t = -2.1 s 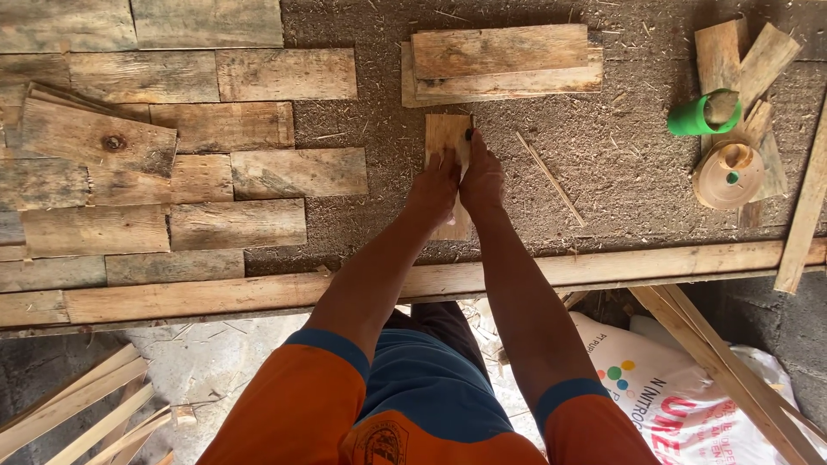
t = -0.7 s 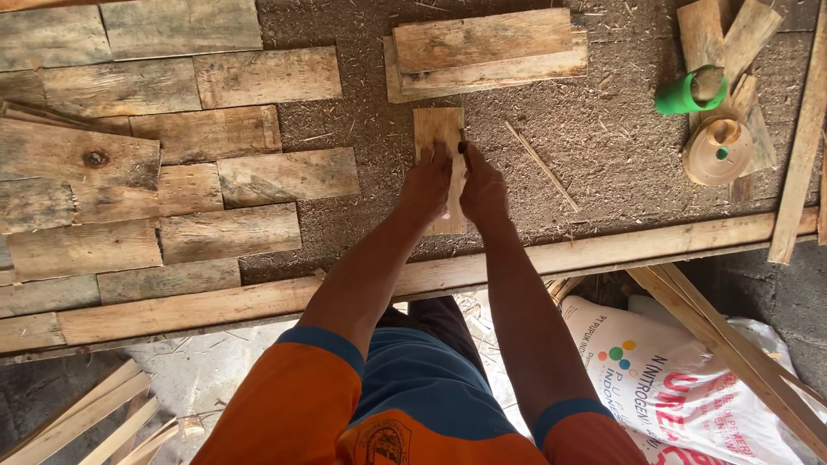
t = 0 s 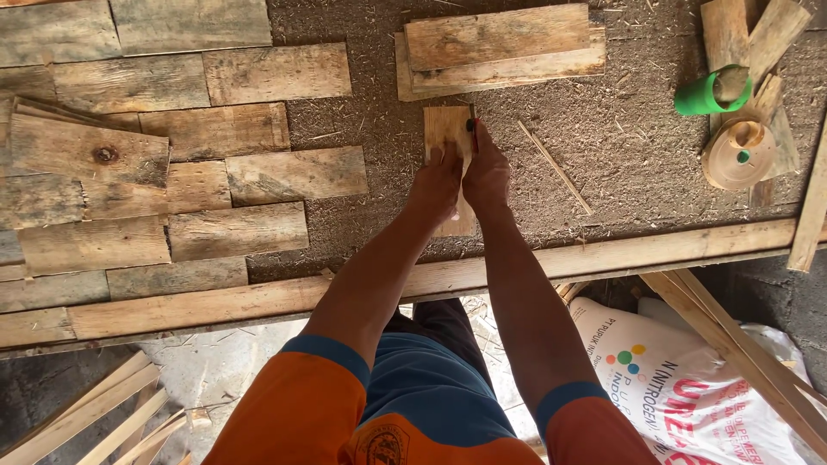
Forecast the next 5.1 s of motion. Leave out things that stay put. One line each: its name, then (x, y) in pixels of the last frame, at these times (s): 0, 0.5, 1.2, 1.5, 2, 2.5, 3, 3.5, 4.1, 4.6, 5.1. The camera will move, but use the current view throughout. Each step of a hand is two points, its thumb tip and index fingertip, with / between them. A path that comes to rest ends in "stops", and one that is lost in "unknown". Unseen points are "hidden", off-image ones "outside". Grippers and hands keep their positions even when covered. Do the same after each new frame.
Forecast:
red utility knife: (473, 132) (471, 134) (472, 156) (471, 165) (473, 188) (472, 209) (473, 229) (472, 249) (490, 258) (547, 176) (544, 192)
narrow wood sliver: hidden hidden hidden hidden hidden (480, 160) (480, 160) (480, 160) (480, 160) (480, 160) (486, 176)
left hand: (452, 218)/(453, 147) (451, 210)/(453, 147) (451, 214)/(454, 148) (451, 212)/(457, 156) (453, 218)/(459, 157) (451, 219)/(459, 152) (451, 218)/(459, 152) (452, 218)/(459, 151) (452, 220)/(458, 152) (442, 200)/(451, 149) (441, 203)/(453, 151)
right hand: (480, 156)/(481, 122) (476, 156)/(478, 124) (478, 176)/(477, 144) (478, 186)/(477, 156) (483, 224)/(484, 183) (479, 243)/(481, 207) (479, 263)/(483, 227) (478, 276)/(483, 246) (495, 284)/(494, 254) (536, 205)/(546, 163) (490, 201)/(497, 188)

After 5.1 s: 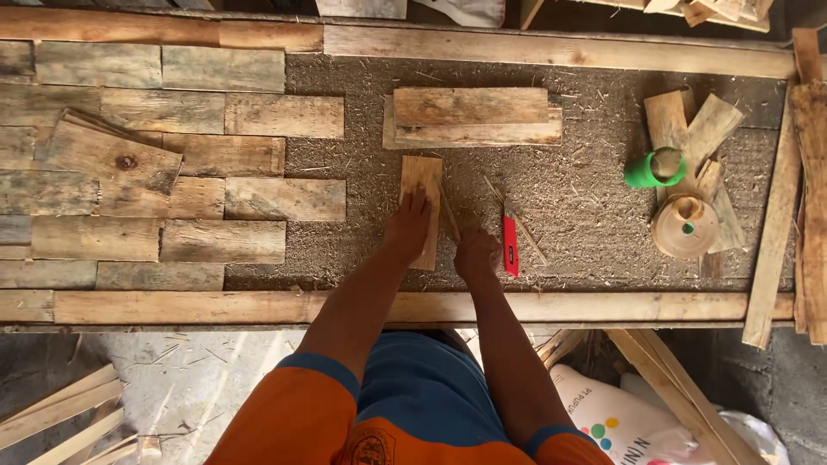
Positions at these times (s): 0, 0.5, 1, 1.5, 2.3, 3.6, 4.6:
red utility knife: (509, 242) (509, 242) (509, 242) (509, 242) (509, 223) (569, 223) (569, 223)
thin pale wood strip: (518, 223) (528, 205) (581, 209) hidden hidden hidden hidden
narrow wood sliver: (451, 217) (519, 202) (577, 213) hidden hidden hidden hidden
left hand: (414, 242)/(427, 197) (413, 233)/(425, 197) (417, 233)/(427, 195) (418, 230)/(427, 196) (414, 230)/(415, 204) (404, 232)/(416, 197) (410, 238)/(415, 210)
right hand: (459, 245)/(466, 235) (521, 234)/(542, 226) (556, 252)/(568, 249) (610, 321)/(611, 321) (506, 242)/(524, 236) (524, 231)/(513, 227) (586, 347)/(583, 345)

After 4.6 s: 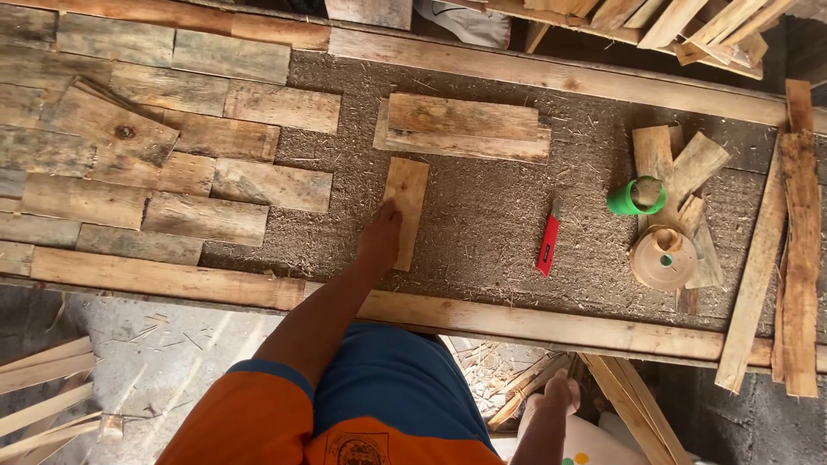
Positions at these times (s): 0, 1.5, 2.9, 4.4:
light rectangular wood slat: (402, 213) (430, 216) (460, 229) (466, 227)
weathered short wood slat: hidden (405, 206) (234, 176) (136, 134)
left hand: (390, 241)/(397, 214) (393, 246)/(389, 248) (234, 219)/(236, 214) (393, 124)/(404, 100)
right hand: (556, 373)/(554, 371) (443, 245)/(440, 244) (467, 259)/(475, 255) (469, 259)/(483, 254)

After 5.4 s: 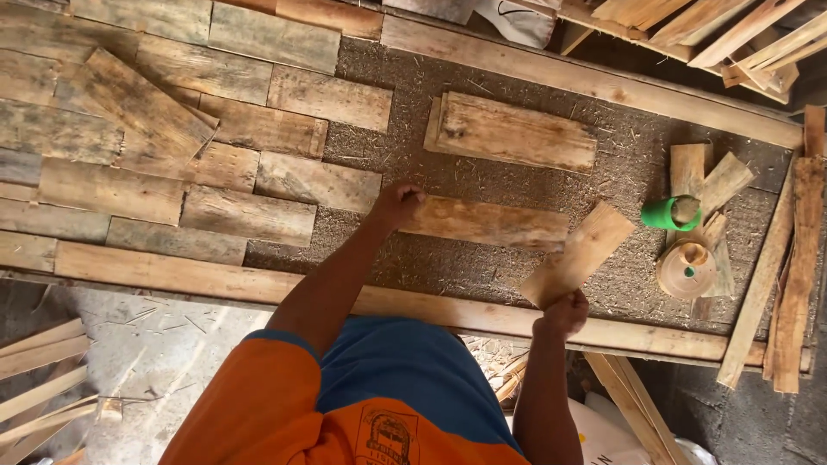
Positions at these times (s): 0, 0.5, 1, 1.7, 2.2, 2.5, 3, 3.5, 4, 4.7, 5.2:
light rectangular wood slat: (580, 254) (583, 259) (458, 244) (458, 240) (452, 236) (453, 236) (452, 236) (451, 236) (504, 251) (599, 260) (583, 233)
long orange-brown wood slat: (486, 222) (472, 242) (473, 241) (478, 241) (474, 239) (471, 239) (470, 239) (471, 240) (469, 243) (493, 227) (450, 228)
left hand: (422, 198)/(424, 198) (405, 240)/(406, 214) (401, 236)/(398, 220) (403, 235)/(398, 220) (400, 231)/(393, 220) (398, 230)/(393, 220) (395, 231)/(393, 223) (396, 231)/(392, 223) (413, 231)/(420, 217) (444, 235)/(452, 232) (476, 256)/(471, 249)
right hand: (570, 293)/(575, 285) (551, 276)/(582, 282) (480, 283)/(489, 236) (482, 276)/(479, 223) (513, 248)/(514, 246) (504, 249)/(508, 248) (502, 248)/(506, 250) (502, 246)/(506, 248) (550, 279)/(549, 274) (606, 317)/(604, 311) (593, 286)/(588, 282)

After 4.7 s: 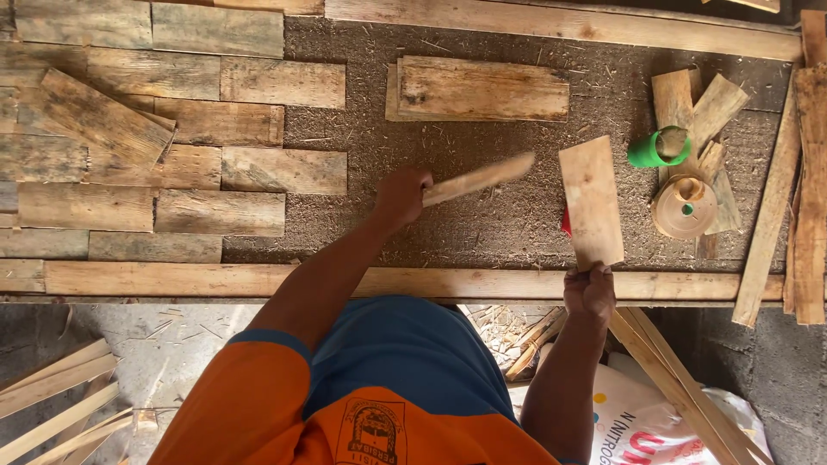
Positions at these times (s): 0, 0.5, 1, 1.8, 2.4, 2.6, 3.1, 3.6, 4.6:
light rectangular wood slat: (592, 203) (568, 175) (520, 192) (467, 185) (443, 187) stops
long orange-brown wood slat: (469, 182) (430, 191) (432, 196) (452, 188) (457, 186) stops
left hand: (418, 197)/(426, 192) (458, 215)/(453, 209) (373, 199)/(363, 181) (373, 203)/(366, 188) (380, 194)/(371, 178) (380, 195)/(370, 175) stops
right hand: (604, 262)/(601, 256) (585, 230)/(579, 228) (561, 230)/(557, 223) (524, 183)/(522, 181) (496, 188)/(499, 186) stops

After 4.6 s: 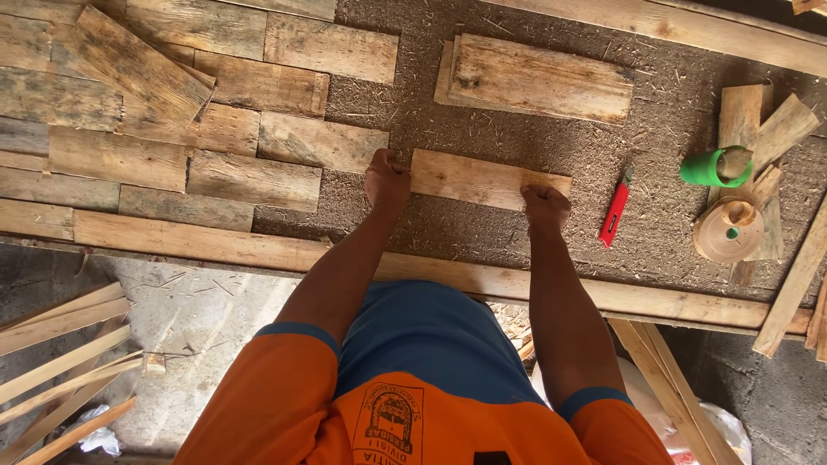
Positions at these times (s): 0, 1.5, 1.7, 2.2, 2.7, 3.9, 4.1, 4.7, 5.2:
red utility knife: (615, 211) (615, 211) (615, 211) (615, 211) (615, 211) (533, 194) (531, 192) (530, 192) (526, 211)
left hand: (406, 174)/(393, 155) (405, 175)/(395, 158) (405, 175)/(395, 157) (406, 174)/(403, 157) (491, 206)/(511, 188) (499, 204)/(516, 189) (496, 206)/(515, 190) stops
right hand: (524, 188)/(529, 188) (524, 186)/(529, 187) (522, 185)/(528, 186) (515, 188)/(533, 191) (523, 189)/(535, 189) (529, 226)/(547, 184) (528, 223)/(544, 184) (530, 225)/(538, 186) (526, 243)/(532, 205)

